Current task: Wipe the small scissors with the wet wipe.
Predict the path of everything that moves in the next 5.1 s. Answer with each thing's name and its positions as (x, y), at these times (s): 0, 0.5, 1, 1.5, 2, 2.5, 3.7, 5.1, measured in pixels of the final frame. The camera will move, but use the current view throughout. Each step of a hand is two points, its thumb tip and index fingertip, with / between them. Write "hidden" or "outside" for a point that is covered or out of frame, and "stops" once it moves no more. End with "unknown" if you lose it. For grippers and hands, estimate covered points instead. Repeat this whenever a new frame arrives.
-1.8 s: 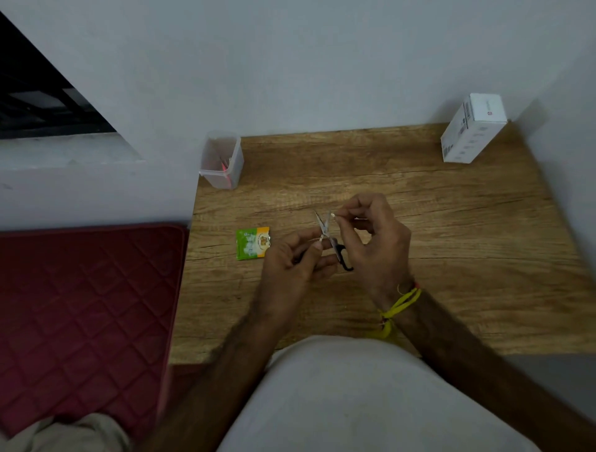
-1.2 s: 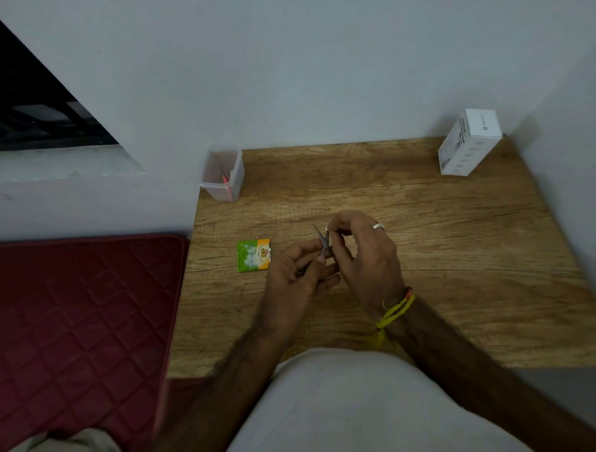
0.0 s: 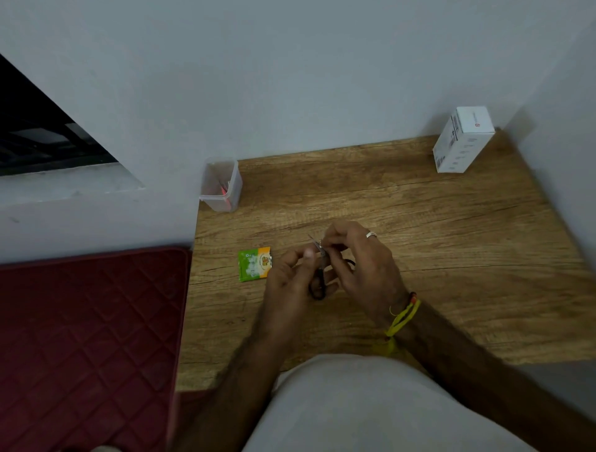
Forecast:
small black-handled scissors: (320, 256) (315, 260) (320, 253) (322, 250) (347, 248) (372, 246) (320, 220) (338, 227)
small white wet wipe: (320, 247) (322, 251) (320, 248) (322, 253) (351, 245) (384, 254) (329, 257) (339, 236)
left hand: (311, 252)/(324, 249) (308, 245)/(310, 250) (310, 236)/(318, 242) (315, 233)/(320, 242) (340, 231)/(343, 242) (362, 229)/(365, 238) (306, 205)/(312, 214) (325, 215)/(333, 224)
right hand: (328, 248)/(326, 229) (329, 256)/(335, 234) (324, 261)/(320, 247) (330, 255)/(328, 240) (355, 254)/(359, 237) (390, 261)/(390, 246) (337, 266)/(335, 254) (342, 242)/(353, 218)

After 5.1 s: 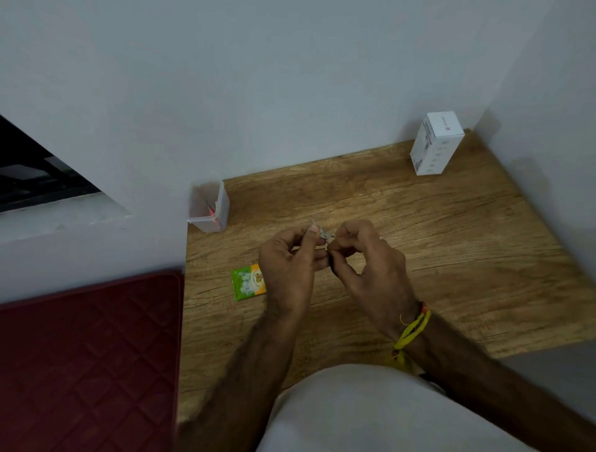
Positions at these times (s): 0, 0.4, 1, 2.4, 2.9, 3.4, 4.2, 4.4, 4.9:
small black-handled scissors: (326, 238) (321, 234) (323, 247) (307, 243) (325, 259) (327, 270) stops
small white wet wipe: (328, 246) (324, 238) (330, 238) (350, 230) (324, 242) (313, 248) stops
left hand: (313, 227)/(321, 235) (307, 228)/(319, 234) (308, 233)/(314, 240) (317, 256)/(311, 242) (329, 275)/(326, 251) (331, 279)/(326, 258) (328, 280)/(326, 260) (328, 280)/(324, 260) (331, 279)/(318, 256)
right hand: (331, 252)/(339, 228) (325, 246)/(328, 224) (336, 243)/(345, 226) (351, 228)/(367, 218) (330, 244)/(329, 231) (324, 246)/(319, 244) stops

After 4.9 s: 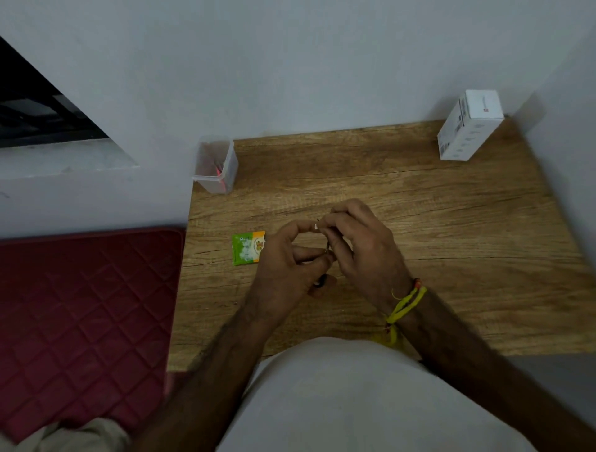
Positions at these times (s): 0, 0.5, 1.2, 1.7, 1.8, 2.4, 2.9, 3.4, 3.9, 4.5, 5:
small black-handled scissors: (329, 245) (328, 247) (322, 238) (318, 231) (317, 231) (318, 228) (316, 224) (306, 219) (298, 211) (303, 210) (309, 213)
small white wet wipe: (317, 226) (315, 227) (320, 235) (323, 239) (317, 240) (322, 235) (324, 237) (323, 236) (329, 234) (340, 222) (333, 219)
left hand: (333, 257)/(323, 231) (332, 259)/(323, 226) (329, 255)/(320, 228) (323, 247)/(314, 219) (322, 246)/(313, 216) (319, 243)/(310, 213) (317, 238)/(308, 211) (308, 230)/(296, 203) (300, 223)/(287, 199) (305, 224)/(292, 200) (310, 228)/(298, 202)
right hand: (330, 226)/(325, 223) (327, 228)/(323, 227) (330, 233)/(320, 232) (332, 237)/(326, 237) (328, 237)/(323, 236) (331, 235)/(328, 236) (334, 236)/(330, 234) (335, 237)/(331, 233) (341, 235)/(338, 231) (347, 226)/(344, 223) (344, 222)/(339, 219)

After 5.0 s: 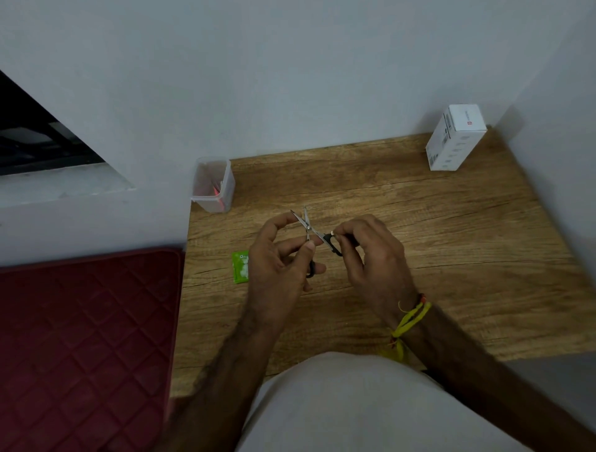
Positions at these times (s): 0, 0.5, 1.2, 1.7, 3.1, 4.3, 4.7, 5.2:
small black-handled scissors: (309, 228) (318, 233) (324, 238) (327, 245) (327, 244) (315, 250) (319, 248) (323, 246)
small white wet wipe: (332, 233) (325, 240) (330, 235) (324, 228) (322, 222) (314, 241) (315, 243) (321, 240)
left hand: (311, 243)/(298, 218) (319, 245)/(311, 219) (326, 254)/(318, 226) (329, 259)/(321, 232) (330, 259)/(321, 233) (307, 230)/(316, 234) (307, 228)/(315, 235) (312, 228)/(318, 234)
right hand: (344, 235)/(339, 232) (335, 239)/(331, 239) (342, 236)/(338, 233) (333, 228)/(331, 227) (335, 220)/(331, 219) (324, 252)/(321, 249) (327, 246)/(322, 241) (335, 243)/(328, 235)

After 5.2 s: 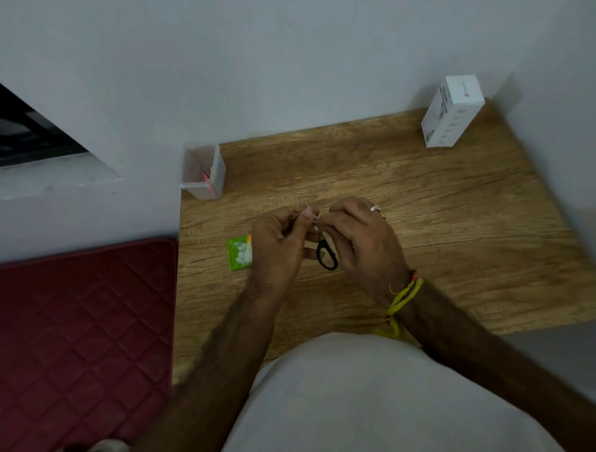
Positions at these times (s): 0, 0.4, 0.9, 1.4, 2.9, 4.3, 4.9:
small black-handled scissors: (319, 229) (317, 222) (319, 217) (313, 210) (304, 210) (312, 222) (310, 221)
small white wet wipe: (316, 223) (316, 216) (320, 230) (313, 239) (319, 231) (309, 218) (309, 217)
left hand: (306, 211)/(313, 217) (307, 207)/(315, 211) (307, 203)/(316, 207) (301, 197)/(308, 203) (288, 197)/(297, 199) (298, 204)/(306, 210) (298, 206)/(307, 211)
right hand: (331, 225)/(323, 218) (333, 227)/(323, 219) (332, 232)/(328, 230) (326, 236)/(321, 235) (327, 231)/(324, 231) (323, 225)/(315, 218) (327, 232)/(319, 224)

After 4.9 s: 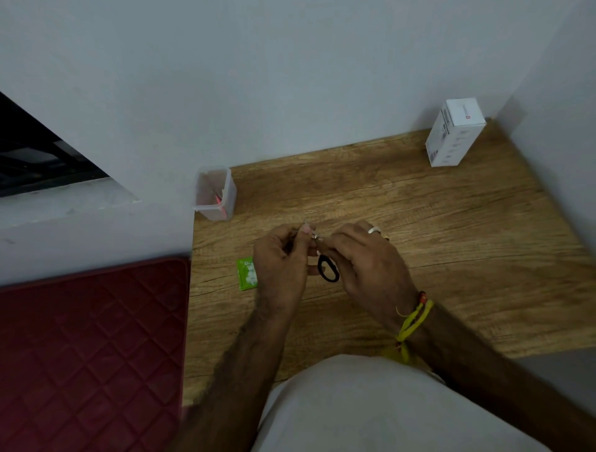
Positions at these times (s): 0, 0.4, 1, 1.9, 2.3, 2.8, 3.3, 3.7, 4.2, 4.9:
small black-handled scissors: (317, 241) (312, 238) (303, 236) (308, 244) (320, 244) (324, 253) (319, 246) (313, 236) (311, 236) (310, 242)
small white wet wipe: (316, 238) (316, 258) (319, 265) (318, 276) hidden hidden hidden (327, 256) (323, 259) (323, 274)
left hand: (305, 227)/(314, 231) (297, 226)/(306, 229) (288, 225)/(299, 227) (295, 225)/(305, 234) (313, 225)/(317, 240) (318, 234)/(320, 248) (306, 229)/(311, 243) (301, 224)/(309, 230) (297, 228)/(304, 227) (309, 240)/(308, 242)
right hand: (334, 252)/(325, 244) (328, 257)/(323, 254) (321, 262)/(320, 266) (321, 274)/(317, 278) (340, 273)/(329, 274) (341, 271)/(324, 269) (336, 281)/(331, 280) (328, 254)/(325, 258) (322, 258)/(319, 263) (331, 272)/(327, 273)

